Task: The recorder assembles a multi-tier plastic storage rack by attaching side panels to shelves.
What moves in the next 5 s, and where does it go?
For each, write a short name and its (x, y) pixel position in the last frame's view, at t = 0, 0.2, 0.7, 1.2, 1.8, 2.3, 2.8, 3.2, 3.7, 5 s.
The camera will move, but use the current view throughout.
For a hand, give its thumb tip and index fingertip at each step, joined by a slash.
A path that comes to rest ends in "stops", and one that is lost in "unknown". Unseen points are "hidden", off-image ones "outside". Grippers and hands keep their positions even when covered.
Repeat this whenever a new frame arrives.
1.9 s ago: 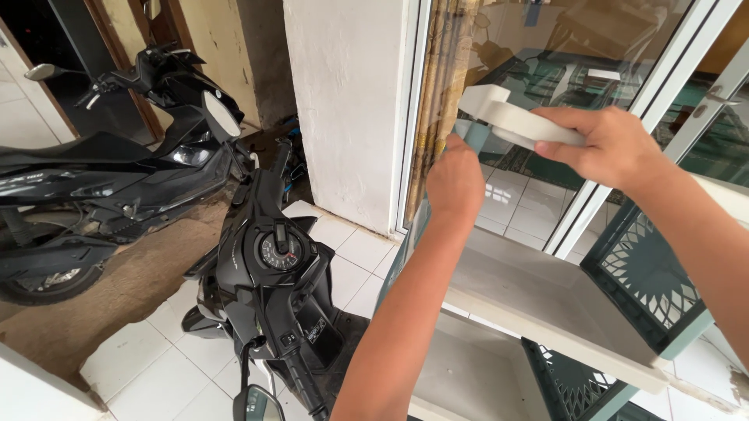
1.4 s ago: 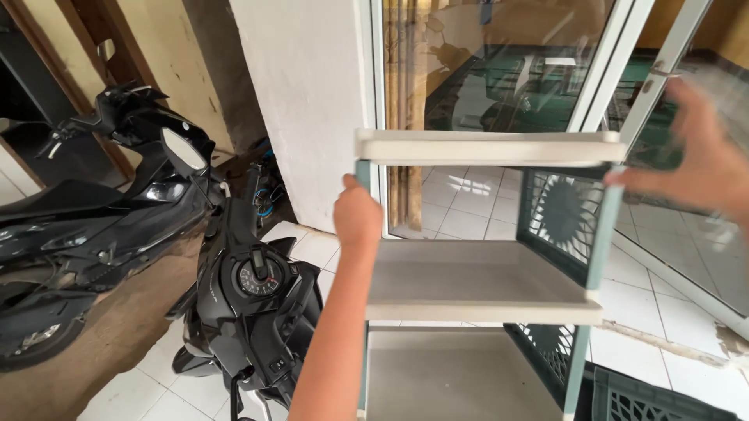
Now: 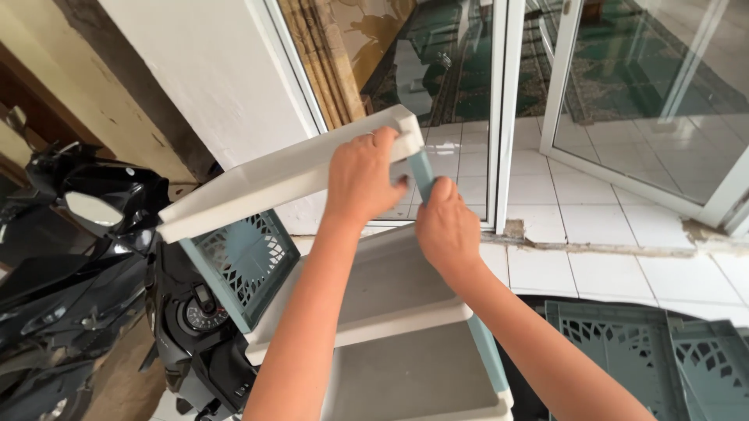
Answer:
beige plastic shelf tray: (293, 173) (290, 177) (331, 148) (336, 175) (302, 221) (335, 214) (329, 197) (343, 207) (370, 194) (319, 192)
tiered plastic rack with teal side panels: (380, 292) (373, 295) (376, 280) (351, 299) (351, 337) (381, 337) (394, 332) (398, 330) (394, 319) (371, 326)
left hand: (401, 175)/(391, 142) (394, 183)/(380, 138) (258, 249)/(229, 235) (248, 251)/(222, 239) (256, 294)/(233, 255) (269, 311)/(211, 244) (444, 185)/(391, 197) (411, 173)/(358, 195) (412, 163)/(372, 174) (338, 207)/(298, 193)
right hand: (427, 206)/(439, 196) (424, 214)/(441, 199) (460, 171)/(474, 168) (423, 272)/(445, 263) (414, 307)/(451, 281) (425, 282)/(437, 252) (406, 263)/(426, 245) (392, 254)/(415, 247) (400, 249)/(423, 244) (356, 259)/(375, 246)

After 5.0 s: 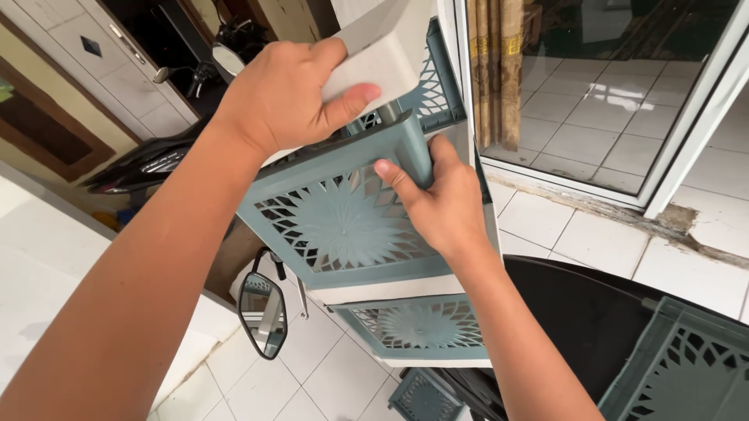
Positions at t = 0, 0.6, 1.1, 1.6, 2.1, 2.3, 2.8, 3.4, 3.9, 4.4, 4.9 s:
beige plastic shelf tray: (357, 70) (365, 71) (368, 63) (396, 65) (400, 22) (414, 18) (412, 22) (413, 25) (428, 32) (424, 34) (410, 45)
tiered plastic rack with teal side panels: (374, 246) (384, 237) (376, 231) (389, 233) (393, 224) (396, 213) (401, 201) (411, 200) (407, 200) (408, 203) (405, 214)
left hand: (373, 95)/(335, 68) (341, 120)/(320, 91) (303, 117)/(244, 92) (326, 112)/(274, 86) (333, 99)/(303, 102) (343, 83)/(305, 99) (343, 65)/(313, 86) (364, 67)/(325, 79) (356, 65)/(325, 82) (355, 66)/(324, 82) (354, 78)/(303, 81)
right hand: (378, 166)/(413, 162) (413, 150)/(459, 159) (425, 152)/(470, 155) (306, 110)/(320, 50) (302, 39)/(322, 2) (322, 31)/outside (331, 35)/(350, 9) (323, 29)/(342, 7) (343, 31)/(357, 13) (340, 31)/(352, 10) (375, 27)/(403, 15)

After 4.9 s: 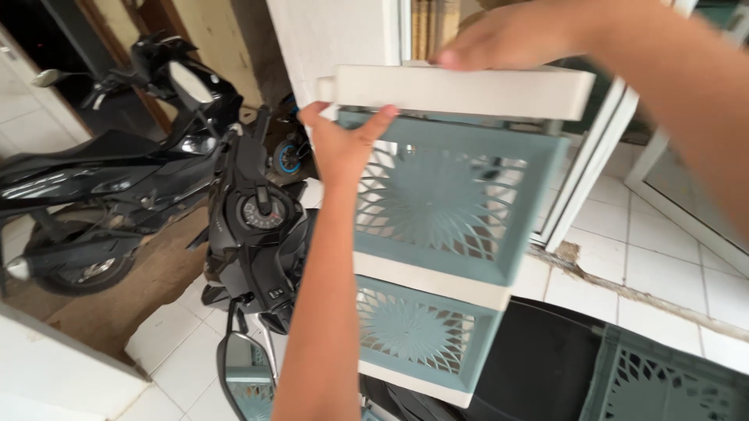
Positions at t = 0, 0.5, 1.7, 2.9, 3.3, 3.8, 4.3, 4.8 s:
beige plastic shelf tray: (456, 89) (452, 83) (456, 147) (476, 142) (464, 153) (465, 149) (428, 163) (465, 149)
tiered plastic rack with teal side panels: (427, 240) (444, 240) (454, 278) (463, 269) (442, 273) (442, 277) (421, 281) (429, 272)
left hand: (393, 110)/(324, 106) (403, 96)/(306, 91) (424, 206)/(412, 163) (272, 184)/(282, 174) (295, 185)/(308, 179) (295, 188)/(308, 184) (274, 147)/(300, 157) (313, 135)/(337, 140)
right hand: (437, 70)/(444, 62) (531, 99)/(509, 66) (604, 174)/(588, 127) (587, 237)/(610, 206) (480, 241)/(500, 184) (445, 222)/(465, 196) (424, 224)/(425, 178) (354, 131)/(315, 107)

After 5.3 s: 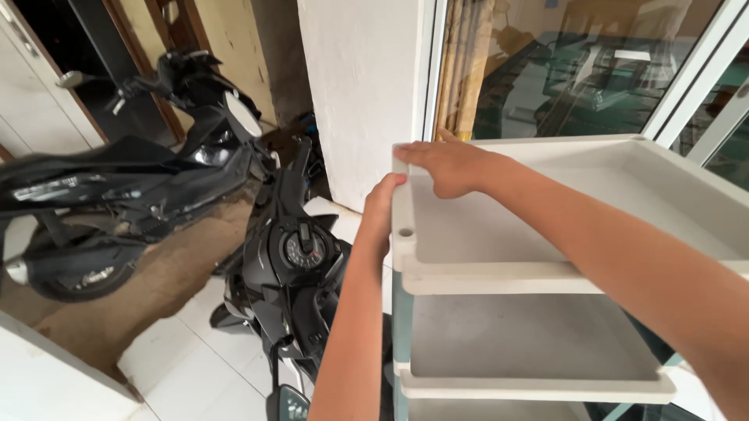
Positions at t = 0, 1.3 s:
beige plastic shelf tray: (573, 205) (595, 257)
tiered plastic rack with teal side panels: (527, 339) (573, 416)
left hand: (398, 177)/(414, 182) (413, 366)/(388, 328)
right hand: (451, 182)/(398, 146) (725, 330)/outside

